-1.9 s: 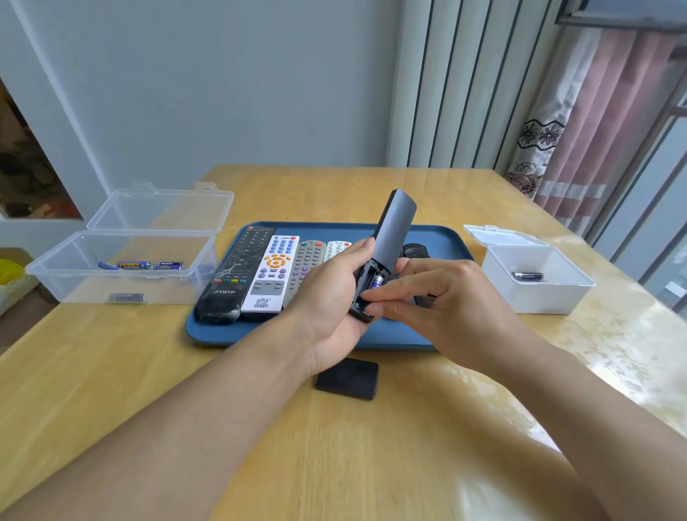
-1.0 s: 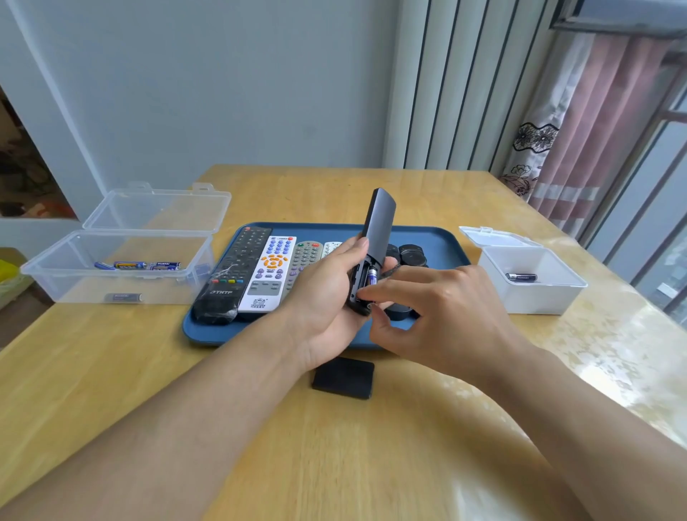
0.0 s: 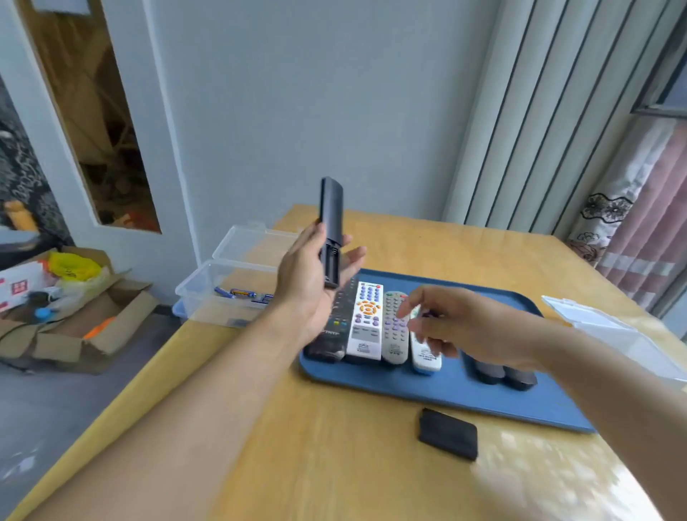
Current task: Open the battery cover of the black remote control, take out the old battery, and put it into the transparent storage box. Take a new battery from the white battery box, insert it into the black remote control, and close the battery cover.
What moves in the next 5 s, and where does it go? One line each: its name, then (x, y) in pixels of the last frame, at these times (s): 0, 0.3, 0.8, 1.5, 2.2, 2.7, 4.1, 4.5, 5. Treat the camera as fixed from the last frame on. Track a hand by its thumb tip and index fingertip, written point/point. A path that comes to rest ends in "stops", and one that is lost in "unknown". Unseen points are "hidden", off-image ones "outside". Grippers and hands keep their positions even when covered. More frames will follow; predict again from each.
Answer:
flat black remote control: (331, 232) (234, 224) (215, 235) (277, 241) (551, 310) (561, 325) (463, 305) (463, 309) (484, 318)
blue-purple battery: (421, 313) (304, 276) (269, 298) hidden hidden hidden hidden hidden hidden
dark purple and silver battery: (614, 359) (614, 359) (614, 359) (614, 359) (614, 359) (609, 368) (552, 324) (521, 335) (498, 351)
dark purple and silver battery: hidden hidden hidden hidden (614, 368) (610, 372) (557, 327) (545, 354) (554, 348)
left hand: (326, 228)/(336, 224) (227, 222)/(246, 222) (207, 228)/(228, 228) (266, 238)/(289, 237) (548, 311)/(570, 302) (574, 332)/(579, 309) (462, 306)/(474, 301) (461, 311)/(475, 307) (482, 325)/(490, 312)
right hand: (410, 322)/(402, 323) (298, 281)/(290, 272) (275, 297)/(257, 305) (389, 269)/(379, 274) (636, 370)/(613, 346) (633, 370)/(616, 360) (554, 326)/(535, 307) (518, 337)/(502, 323) (498, 346)/(504, 345)

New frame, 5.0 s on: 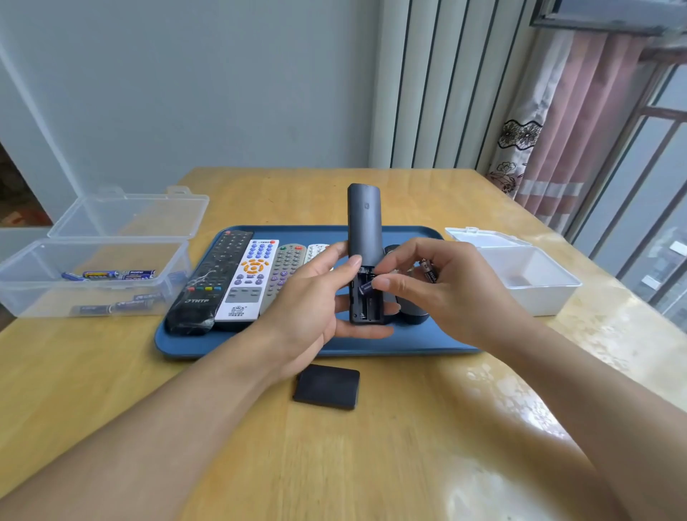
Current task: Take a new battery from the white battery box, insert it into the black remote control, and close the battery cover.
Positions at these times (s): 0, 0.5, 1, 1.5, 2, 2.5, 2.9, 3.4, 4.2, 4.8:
flat black remote control: (365, 252) (371, 262) (342, 245) (332, 238) (327, 244) (325, 244) (324, 246) (325, 246) (322, 243) (334, 238)
dark purple and silver battery: (371, 285) (370, 302) (351, 289) (353, 282) (359, 279) (360, 282) (359, 283) (365, 284) (358, 283) (359, 287)
dark purple and silver battery: (429, 271) (429, 269) (417, 265) (406, 260) (384, 259) (370, 268) (399, 246) (381, 268) (365, 274) (367, 282)
left hand: (360, 261)/(374, 246) (369, 258)/(391, 264) (354, 261)/(361, 239) (347, 254)/(347, 238) (351, 257)/(346, 246) (355, 260)/(346, 246) (352, 260)/(344, 248) (357, 261)/(349, 247) (357, 264)/(348, 247) (364, 269)/(360, 243)
right hand: (376, 280)/(382, 278) (371, 300)/(382, 256) (412, 243)/(395, 239) (383, 267)/(394, 262) (385, 267)/(393, 260) (375, 285)/(377, 261) (402, 243)/(397, 240) (376, 277)/(375, 266) (370, 287)/(372, 266) (364, 301)/(392, 286)

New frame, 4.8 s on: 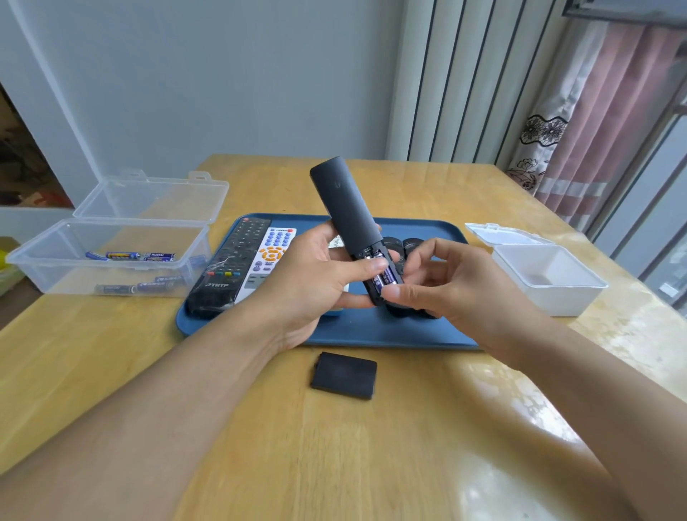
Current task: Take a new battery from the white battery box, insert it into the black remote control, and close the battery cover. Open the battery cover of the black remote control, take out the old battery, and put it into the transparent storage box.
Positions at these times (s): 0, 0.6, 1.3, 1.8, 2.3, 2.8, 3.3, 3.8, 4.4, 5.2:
flat black remote control: (355, 229) (302, 216) (347, 226) (342, 218) (394, 218) (362, 270) stops
small flat black battery cover: (343, 375) (344, 378) (386, 259) (384, 249) hidden hidden hidden hidden hidden hidden
dark purple and silver battery: (379, 278) (348, 250) hidden hidden hidden hidden hidden hidden hidden hidden
dark purple and silver battery: (388, 274) (354, 242) hidden hidden hidden hidden hidden hidden hidden hidden
rounded black remote control: (396, 281) (396, 281) (396, 281) (396, 281) (396, 281) (396, 281) (396, 281) (391, 278) (358, 204) (362, 214)
left hand: (385, 261)/(382, 234) (340, 234)/(334, 223) (372, 254)/(373, 238) (364, 241)/(368, 229) (320, 230)/(306, 196) (335, 270)/(343, 254) (368, 281)/(377, 262) (368, 284)/(376, 266) (381, 230)/(378, 224) (363, 216)/(375, 230)
right hand: (385, 292)/(413, 279) (332, 410)/(335, 352) (378, 277)/(394, 259) (396, 260)/(405, 285) (430, 234)/(448, 235) (367, 327)/(362, 301) (372, 301)/(383, 286) (384, 301)/(422, 301) (417, 219)/(407, 249) (410, 239)/(413, 239)

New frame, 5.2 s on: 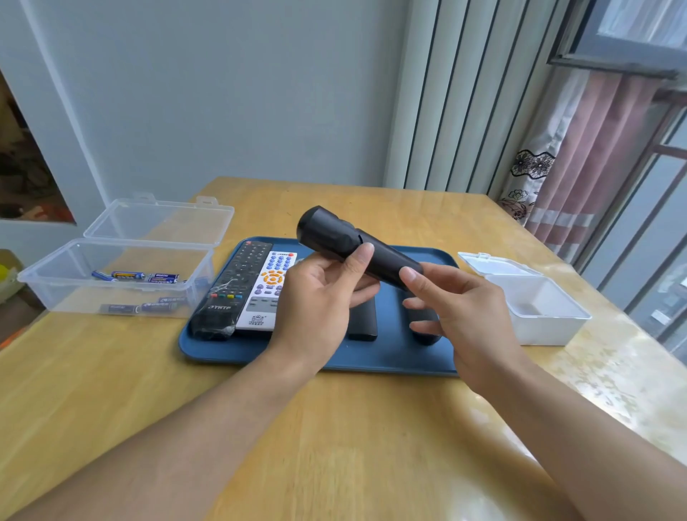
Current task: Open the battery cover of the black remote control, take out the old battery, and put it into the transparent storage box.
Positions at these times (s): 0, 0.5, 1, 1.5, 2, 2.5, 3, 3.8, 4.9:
rounded black remote control: (363, 249) (277, 245) (330, 253) (355, 269) (360, 271) (363, 269) (352, 266) (371, 272) (365, 279)
long curved black battery cover: (389, 263) (357, 355) (359, 418) stops
blue-purple battery: hidden (306, 272) (338, 293) (365, 307) (365, 308) (371, 300) hidden hidden hidden
blue-purple battery: hidden (296, 276) (326, 293) (354, 307) (356, 307) (362, 305) (358, 303) (368, 312) (357, 309)
left hand: (362, 247)/(373, 259) (277, 213)/(300, 229) (327, 226)/(355, 244) (344, 242)/(394, 262) (357, 248)/(387, 265) (365, 248)/(382, 252) (349, 238)/(371, 251) (377, 257)/(389, 255) (358, 251)/(384, 271)
right hand: (406, 269)/(409, 268) (376, 356)/(385, 337) (364, 349)/(379, 340) (355, 323)/(351, 296) (349, 327)/(360, 300) (358, 314)/(370, 299) (357, 309)/(356, 286) (365, 308)/(377, 299) (353, 332)/(340, 322)

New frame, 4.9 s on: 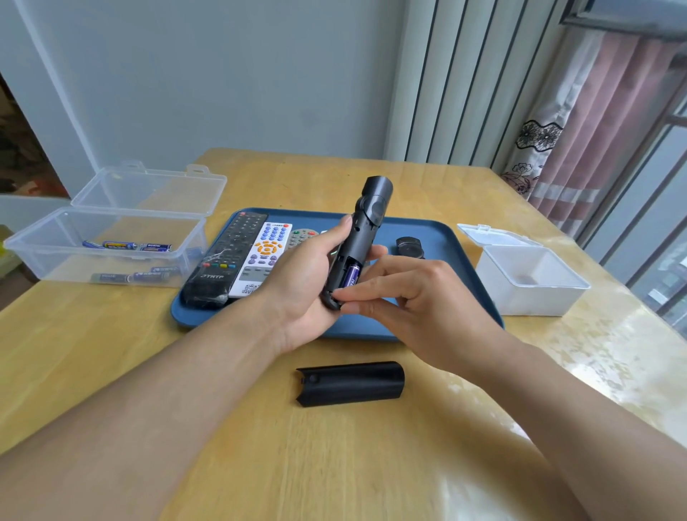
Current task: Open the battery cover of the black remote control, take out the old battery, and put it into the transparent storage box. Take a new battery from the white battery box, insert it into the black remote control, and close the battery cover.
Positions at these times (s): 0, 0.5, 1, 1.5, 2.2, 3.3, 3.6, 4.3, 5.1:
rounded black remote control: (357, 243) (366, 249) (356, 244) (326, 225) (17, 162) (329, 220) (477, 248) (488, 232) (479, 231)
blue-purple battery: (351, 277) (356, 282) (353, 277) (375, 252) (141, 220) hidden hidden hidden hidden
white battery box with hinged lid: (529, 278) (529, 278) (529, 278) (529, 278) (529, 278) (529, 278) (529, 278) (537, 279) (554, 275)
left hand: (353, 218)/(380, 240) (366, 227)/(391, 245) (354, 221)/(375, 238) (320, 199)/(345, 212) outside/(26, 150) (326, 196)/(346, 209) (473, 223)/(496, 194) (520, 250)/(513, 243) (511, 240)/(499, 230)
right hand: (347, 299)/(333, 290) (353, 305)/(340, 297) (360, 301)/(350, 293) (369, 262)/(364, 261) (141, 233)/(125, 221) (454, 199)/(438, 201) (540, 243)/(520, 247) (532, 305)/(521, 276) (526, 301)/(545, 316)

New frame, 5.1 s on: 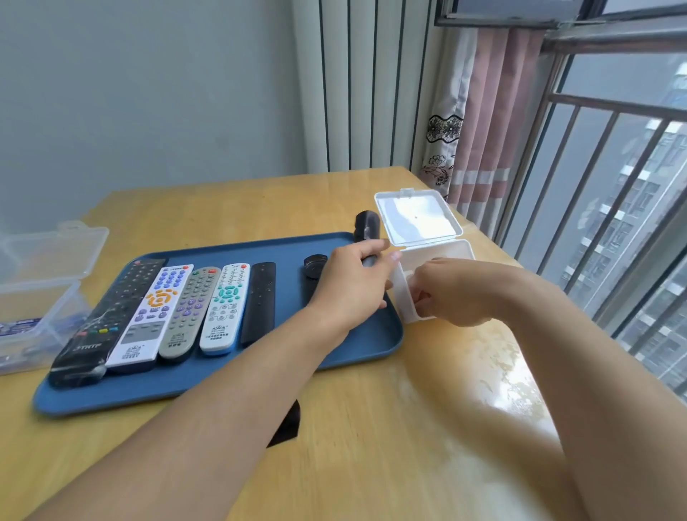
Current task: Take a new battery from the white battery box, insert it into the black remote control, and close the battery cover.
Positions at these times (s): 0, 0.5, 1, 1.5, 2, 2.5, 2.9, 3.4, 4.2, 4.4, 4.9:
rounded black remote control: (367, 242) (318, 239) (233, 256) (250, 268) (278, 285) (281, 290) (273, 282) (248, 263) (243, 267) (247, 273) (235, 274)
red battery: hidden hidden (356, 279) (296, 280) (289, 295) (280, 320) (280, 317) (264, 298) (277, 305) (282, 306) (272, 309)
red battery: hidden hidden (363, 287) (312, 291) (323, 293) (333, 296) (344, 283) (313, 278) (303, 286) (301, 289) (276, 302)
white battery box with hinged lid: (433, 275) (415, 279) stops
left hand: (393, 246)/(388, 236) (329, 240)/(301, 200) (248, 257)/(243, 245) (246, 264)/(260, 260) (270, 282)/(292, 279) (281, 288)/(298, 287) (280, 291)/(286, 278) (255, 274)/(256, 260) (271, 288)/(264, 265) (279, 288)/(275, 268) (275, 284)/(268, 271)
right hand: (424, 300)/(436, 314) (408, 263)/(404, 274) (342, 252)/(342, 259) (307, 263)/(287, 269) (293, 289)/(287, 290) (289, 311)/(287, 303) (297, 291)/(304, 273) (306, 284)/(313, 280) (294, 298)/(323, 281) (286, 303)/(308, 285) (286, 316)/(281, 296)

